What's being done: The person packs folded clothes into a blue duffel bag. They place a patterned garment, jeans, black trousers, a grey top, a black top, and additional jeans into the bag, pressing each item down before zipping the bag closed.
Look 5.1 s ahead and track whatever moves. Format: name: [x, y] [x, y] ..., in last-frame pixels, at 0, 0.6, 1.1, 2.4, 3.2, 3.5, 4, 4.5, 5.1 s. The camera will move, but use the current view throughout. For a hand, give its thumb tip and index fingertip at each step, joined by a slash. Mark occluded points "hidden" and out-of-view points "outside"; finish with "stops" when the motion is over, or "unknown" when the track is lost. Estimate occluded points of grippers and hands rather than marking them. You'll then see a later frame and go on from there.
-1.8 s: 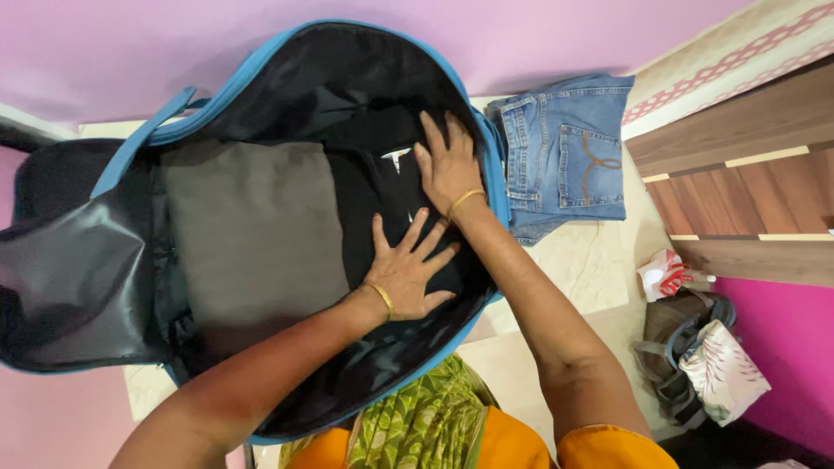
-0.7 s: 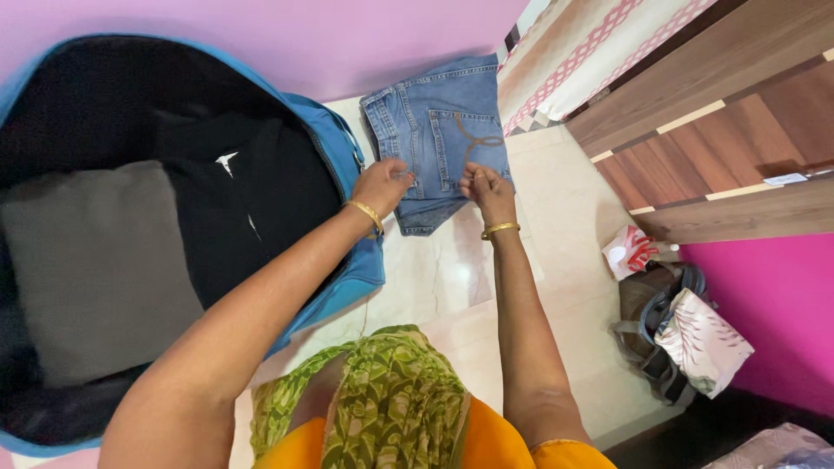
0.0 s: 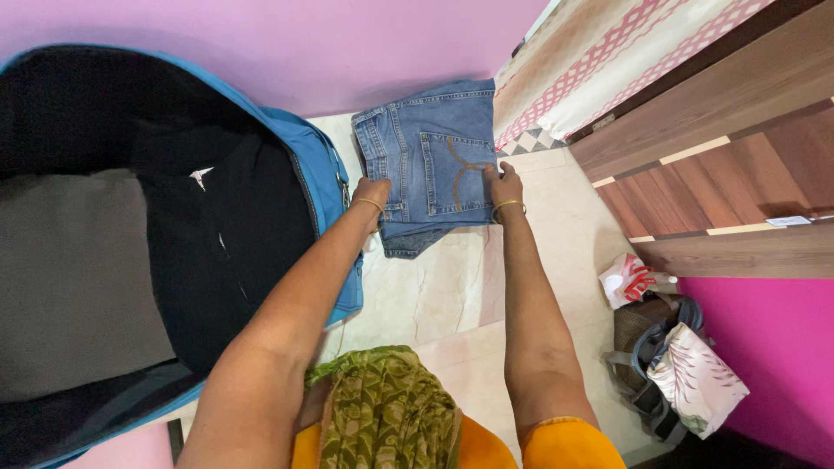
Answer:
folded blue jeans: [427, 159] [432, 157] [442, 161] [418, 187] [301, 231] [220, 240] [123, 253] [93, 259] [89, 272]
left hand: [387, 185]/[379, 185] [391, 173]/[388, 174] [397, 168]/[385, 180] [362, 175]/[361, 148] [202, 252]/[196, 192] [117, 265]/[117, 215] [24, 292]/[30, 248] [4, 312]/outside [50, 264]/outside
right hand: [487, 167]/[503, 163] [478, 162]/[475, 155] [494, 172]/[484, 164] [481, 209]/[473, 188] [381, 243]/[382, 203] [289, 249]/[295, 194] [183, 262]/[181, 199] [151, 280]/[174, 246] [94, 237]/[129, 202]

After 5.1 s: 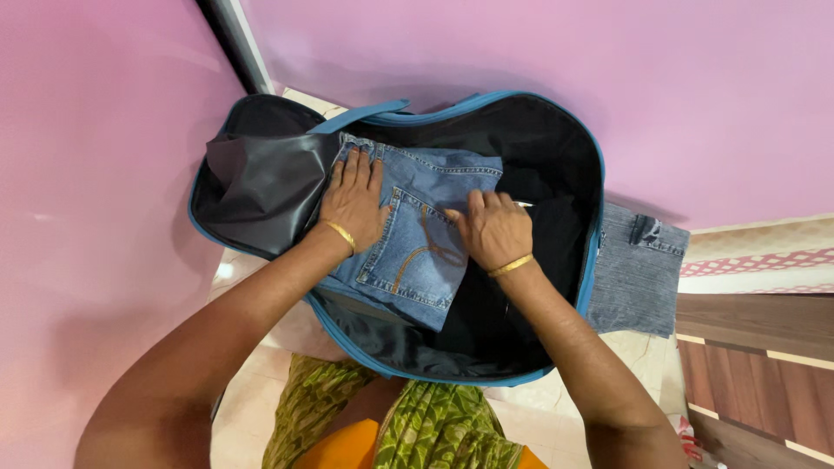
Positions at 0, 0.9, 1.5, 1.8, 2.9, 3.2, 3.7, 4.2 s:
folded blue jeans: [407, 232] [391, 219] stops
left hand: [387, 209]/[374, 157] [400, 307]/[414, 219] [424, 266]/[423, 211] [468, 260]/[479, 222] [637, 358]/[659, 321] [659, 364]/[677, 330] [645, 331]/[630, 299] [602, 289]/[567, 266]
right hand: [447, 218]/[474, 205] [422, 322]/[414, 251] [445, 316]/[443, 256] [484, 305]/[496, 250] [631, 353]/[652, 319] [666, 360]/[688, 335] [691, 344]/[710, 330] [664, 319]/[688, 314]

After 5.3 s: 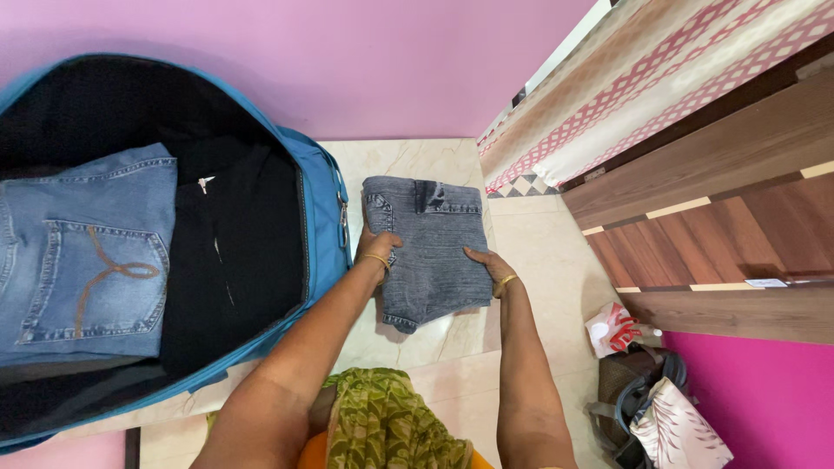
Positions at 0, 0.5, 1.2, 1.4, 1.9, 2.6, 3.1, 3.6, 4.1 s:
folded grey jeans: [427, 250] [415, 257] [312, 283] [255, 290] [6, 290] outside outside outside outside
left hand: [398, 242]/[384, 214] [382, 241]/[376, 206] [276, 253]/[281, 211] [231, 258]/[238, 214] [43, 254]/[71, 206] outside outside outside outside
right hand: [466, 248]/[459, 254] [454, 269]/[443, 266] [411, 281]/[405, 264] [387, 280]/[383, 263] [244, 259]/[252, 241] [50, 262]/[77, 234] [68, 271]/[97, 237] [19, 229]/[62, 210] outside

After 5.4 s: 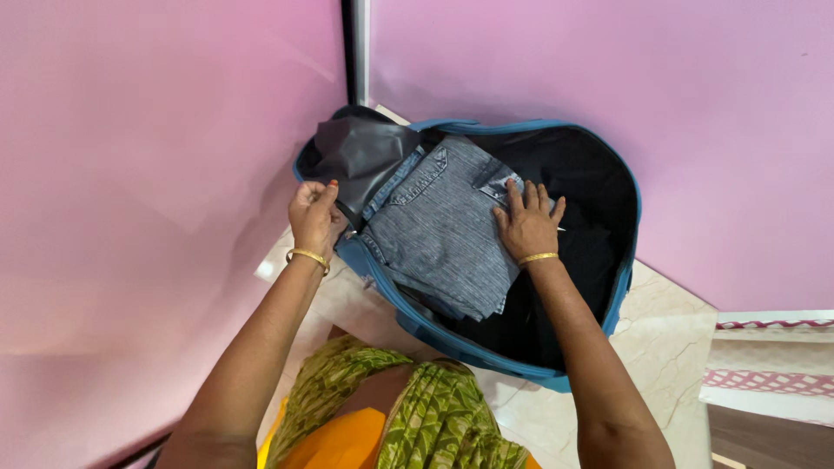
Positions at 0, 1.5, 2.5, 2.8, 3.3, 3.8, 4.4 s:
blue duffel bag: [485, 248] [508, 270] [521, 265] [526, 254] [522, 253] stops
left hand: [335, 184]/[331, 194] [469, 305]/[497, 294] [388, 273]/[393, 258] [382, 271]/[388, 258] [373, 267]/[380, 252] [370, 276]/[377, 263] [371, 276]/[370, 263]
right hand: [495, 212]/[511, 182] [727, 349]/[711, 302] [635, 333]/[646, 324] [474, 446]/[441, 412] [392, 402]/[380, 387] [393, 267]/[384, 254] [387, 268]/[386, 262]

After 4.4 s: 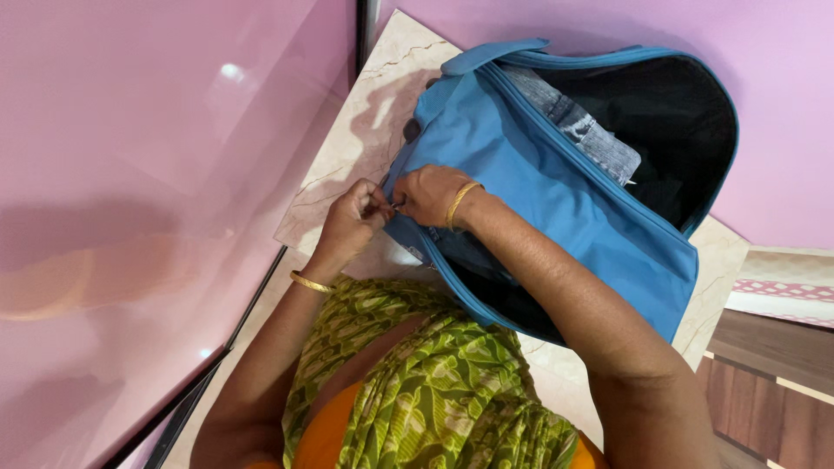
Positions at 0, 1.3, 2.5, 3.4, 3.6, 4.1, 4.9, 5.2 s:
blue duffel bag: [555, 195] [559, 201] [563, 206] [574, 219] [579, 221] [584, 228] [583, 245] [580, 246]
left hand: [385, 217]/[386, 203] [390, 220]/[392, 204] [412, 222]/[413, 207] [437, 231]/[441, 208] [488, 278]/[507, 250] [497, 283]/[509, 263] [523, 321]/[535, 304] [522, 327]/[534, 308]
right hand: [405, 209]/[402, 202] [407, 206]/[401, 201] [444, 220]/[444, 215] [538, 293]/[527, 277] [540, 296]/[536, 285] [564, 324]/[567, 324] [527, 337]/[550, 329] [543, 332]/[546, 327]

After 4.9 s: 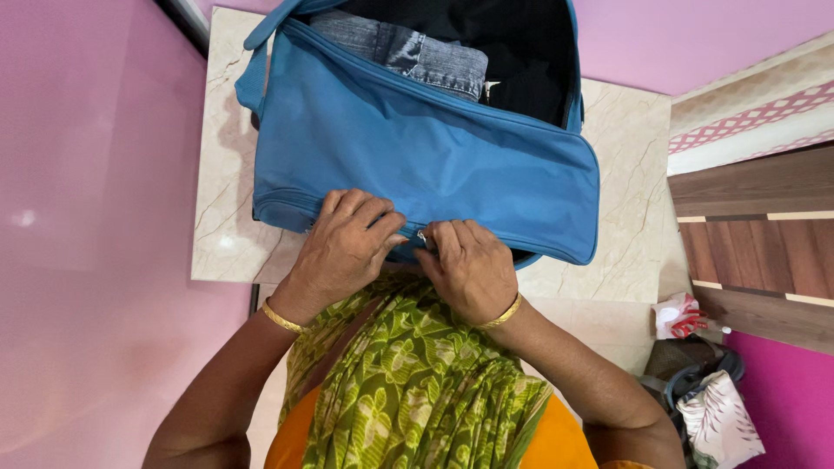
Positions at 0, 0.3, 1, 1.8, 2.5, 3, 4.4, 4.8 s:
blue duffel bag: [420, 135] [417, 138] [415, 141] [432, 131] [473, 142] [490, 152] [456, 161] [473, 158]
left hand: [401, 242]/[402, 221] [404, 249]/[403, 225] [397, 246]/[393, 228] [399, 245]/[400, 228] [542, 271]/[541, 258] [547, 265]/[542, 258] [559, 273]/[540, 271] [549, 281]/[557, 277]
right hand: [420, 255]/[434, 236] [428, 243]/[432, 236] [424, 251]/[435, 250] [550, 269]/[564, 271] [551, 280]/[563, 287] [551, 279]/[565, 282] [525, 288]/[523, 284] [561, 296]/[566, 301]

